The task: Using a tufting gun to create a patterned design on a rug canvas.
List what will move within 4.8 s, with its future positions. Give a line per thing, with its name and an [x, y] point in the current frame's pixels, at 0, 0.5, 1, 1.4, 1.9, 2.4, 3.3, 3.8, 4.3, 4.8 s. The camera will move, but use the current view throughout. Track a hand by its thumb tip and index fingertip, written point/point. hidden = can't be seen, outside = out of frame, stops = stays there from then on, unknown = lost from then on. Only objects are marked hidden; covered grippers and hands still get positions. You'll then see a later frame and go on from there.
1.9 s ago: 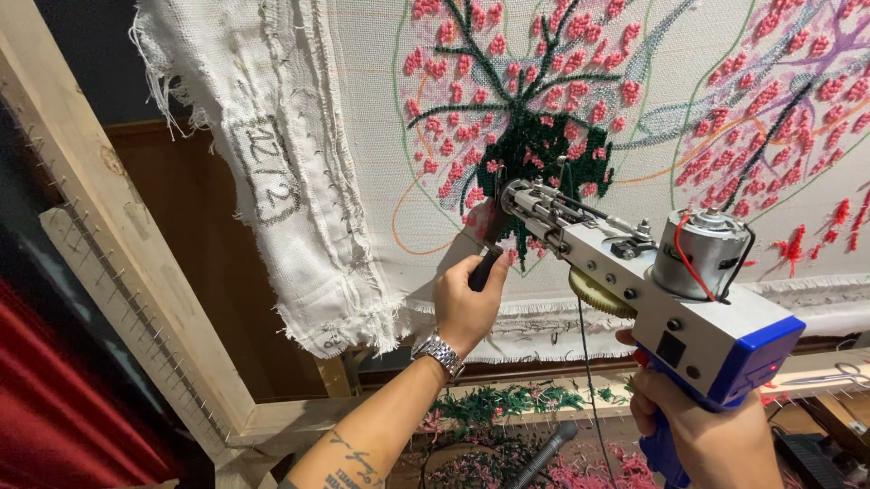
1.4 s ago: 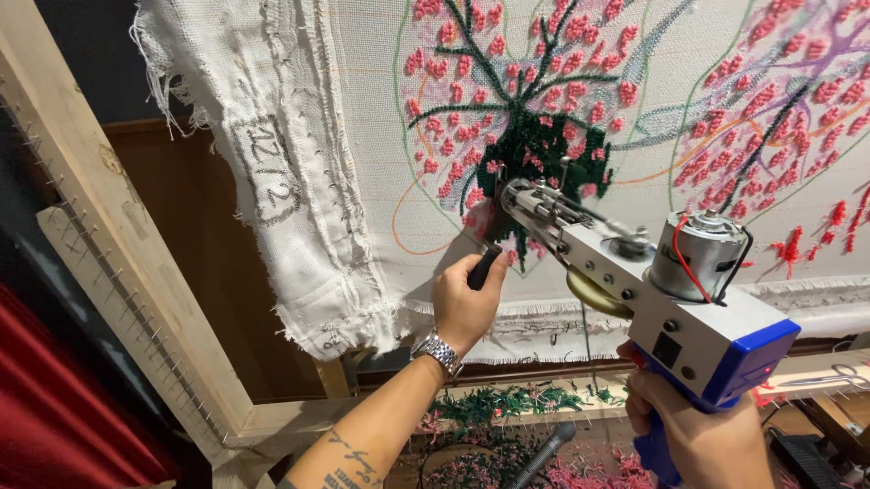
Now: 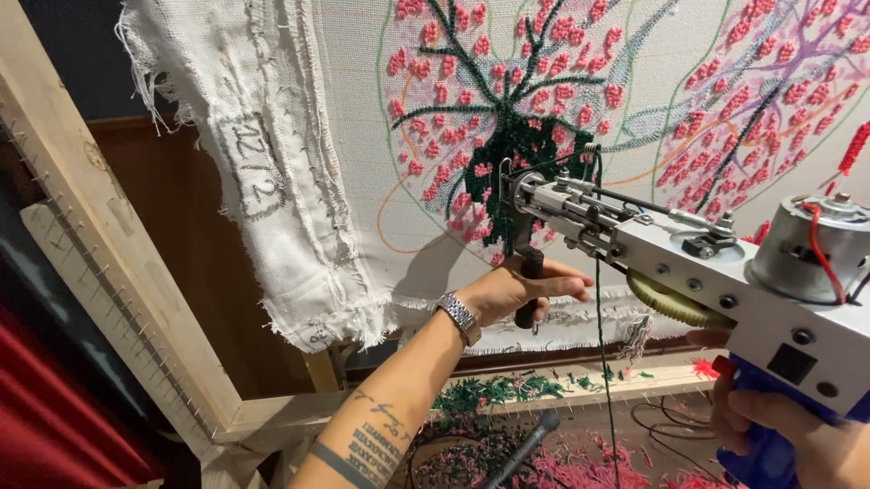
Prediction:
silver and blue tufting gun: [741, 288] [731, 292] [700, 286] [681, 281] [682, 285] [639, 285] [621, 293] [632, 295] [635, 298] [625, 301]
left hand: [577, 282]/[586, 284] [578, 290]/[594, 294] [570, 302]/[574, 307] [561, 295]/[564, 298] [565, 297]/[568, 302] [547, 275]/[548, 279] [487, 250]/[475, 263] stops
right hand: [729, 400]/[710, 341] [728, 404]/[706, 336] [697, 395]/[683, 332] [682, 382]/[670, 319] [681, 390]/[666, 327] [626, 375]/[625, 345] [610, 374]/[607, 357] [617, 380]/[615, 362] [615, 379]/[612, 347] [609, 384]/[611, 366]

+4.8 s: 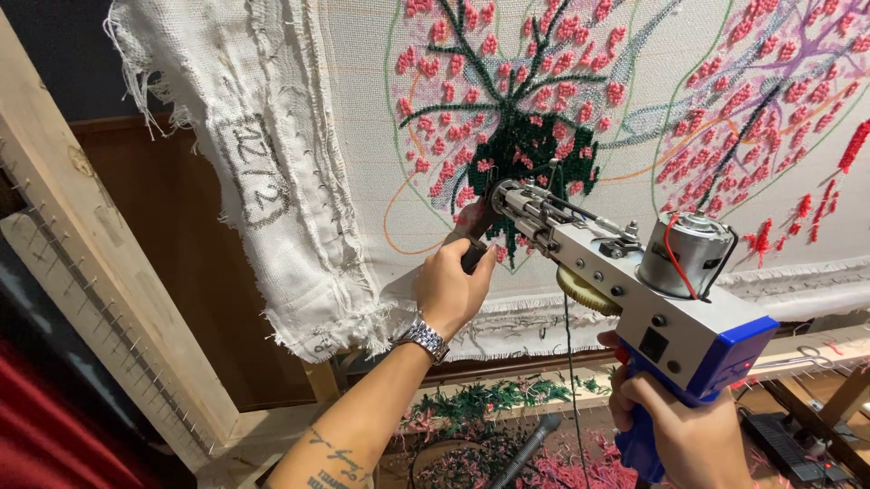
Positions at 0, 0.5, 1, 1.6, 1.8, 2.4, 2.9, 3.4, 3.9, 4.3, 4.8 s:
silver and blue tufting gun: [640, 296] [647, 296] [639, 294] [687, 283] [730, 279] [768, 281] [711, 285] [653, 291] stops
left hand: [495, 249]/[483, 264] [496, 249]/[480, 267] [492, 242]/[479, 254] [533, 246]/[529, 253] [572, 259]/[582, 251] [594, 286]/[601, 292] [576, 291]/[578, 297] [554, 260]/[556, 267] [541, 255]/[543, 256] stops
right hand: [627, 379]/[627, 361] [629, 379]/[625, 352] [623, 378]/[623, 336] [682, 386]/[667, 339] [727, 392]/[697, 337] [767, 408]/[735, 354] [717, 399]/[703, 353] [639, 383]/[642, 342] [626, 381]/[627, 361] [640, 378]/[636, 348] [639, 381]/[634, 347]

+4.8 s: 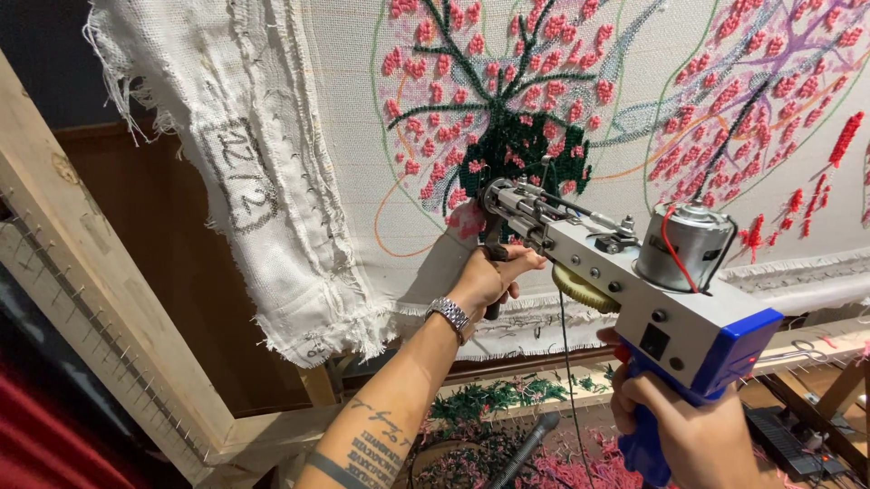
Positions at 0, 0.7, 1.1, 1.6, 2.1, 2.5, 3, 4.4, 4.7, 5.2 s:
silver and blue tufting gun: [640, 292] [645, 305] [645, 310] [647, 309] [651, 302] [675, 286] [783, 241] [804, 314] [722, 342] [702, 340]
left hand: [537, 257]/[536, 254] [520, 254]/[499, 270] [519, 259]/[496, 275] [520, 255]/[498, 272] [525, 249]/[508, 264] [535, 246]/[513, 265] [499, 217]/[477, 183] [574, 326]/[567, 290] [542, 342]/[553, 333] [548, 348]/[557, 341]
right hand: [632, 381]/[626, 347] [594, 375]/[577, 354] [593, 380]/[582, 371] [591, 378]/[579, 361] [597, 369]/[590, 358] [653, 367]/[642, 348] [817, 377]/[774, 344] [811, 424]/[758, 362] [747, 424]/[720, 397] [719, 387]/[713, 372]

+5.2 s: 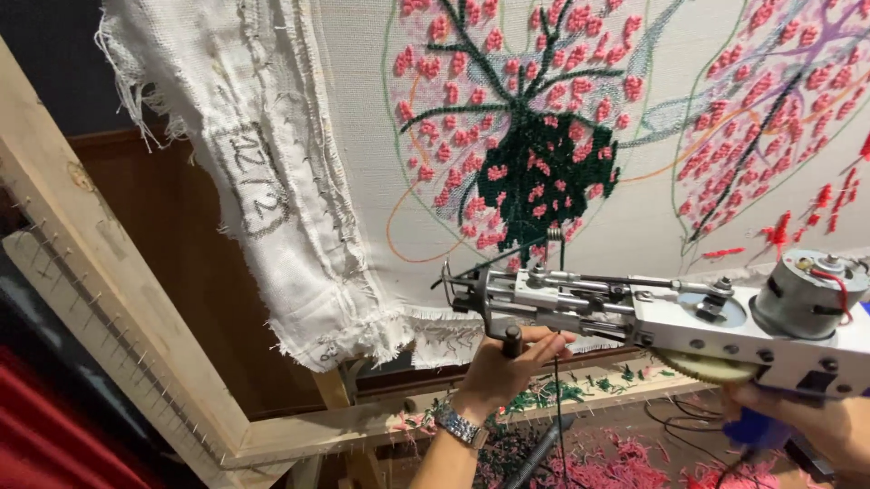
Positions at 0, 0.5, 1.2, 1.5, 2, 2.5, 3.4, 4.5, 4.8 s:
silver and blue tufting gun: [720, 337] [722, 315] [757, 300] [774, 297] [795, 296] [757, 305] [716, 292] [672, 295] [629, 302]
left hand: [558, 344]/[568, 336] [564, 341]/[561, 337] [568, 310]/[588, 309] [588, 306]/[599, 304] [565, 288]/[593, 299] [527, 270]/[558, 289] [508, 257]/[542, 283] [501, 248]/[528, 268] [497, 258]/[507, 271]
right hand: [737, 385]/[731, 370] [739, 363]/[739, 364] [768, 355]/[771, 358] [802, 360]/[804, 384] outside/[866, 402] [767, 400]/[734, 384] [710, 380]/[696, 360] [654, 380]/[662, 345] [618, 379]/[625, 323]

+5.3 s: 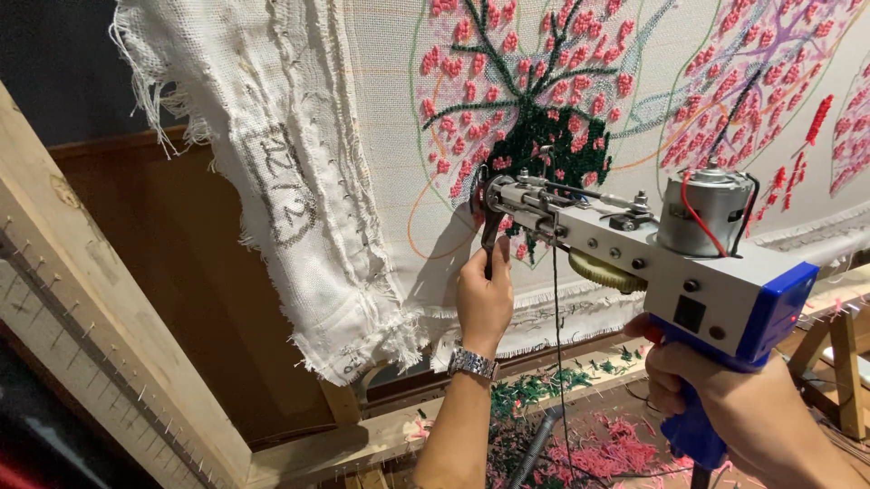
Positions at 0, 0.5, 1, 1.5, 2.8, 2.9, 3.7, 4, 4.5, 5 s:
silver and blue tufting gun: [666, 272] [668, 270] [667, 269] [668, 273] [670, 273] [669, 272] [668, 270] [662, 268] [652, 277] [656, 252]
right hand: [656, 364]/[643, 335] [652, 360]/[638, 334] [652, 354]/[641, 333] [653, 357]/[643, 339] [659, 358]/[643, 338] [658, 358]/[644, 339] [654, 356]/[642, 335] [649, 351]/[639, 335] [641, 345]/[642, 309] [635, 325]/[614, 308]

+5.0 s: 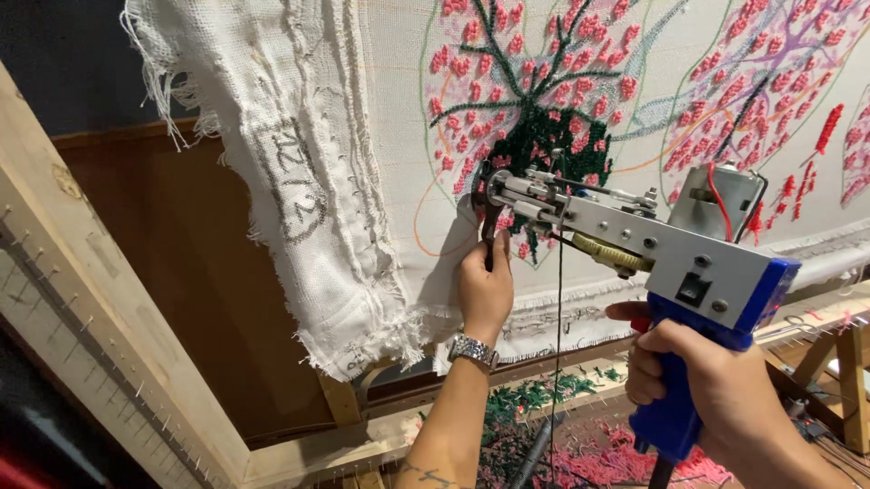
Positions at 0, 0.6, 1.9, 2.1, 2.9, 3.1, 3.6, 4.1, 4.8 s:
silver and blue tufting gun: [666, 261] [672, 263] [681, 266] [681, 264] [681, 268] [681, 266] [681, 263] [694, 260] [777, 293]
left hand: [502, 236]/[506, 263] [506, 240]/[514, 270] [508, 240]/[514, 272] [509, 243]/[516, 269] [508, 241]/[516, 267] [507, 241]/[516, 266] [507, 241]/[518, 260] [513, 234]/[514, 266] [619, 291]/[631, 295]
right hand: [644, 334]/[622, 316] [655, 350]/[645, 332] [666, 354]/[654, 336] [668, 351]/[656, 337] [668, 356]/[653, 334] [669, 355]/[655, 336] [671, 352]/[661, 336] [679, 352]/[667, 329] [859, 378]/[800, 331]

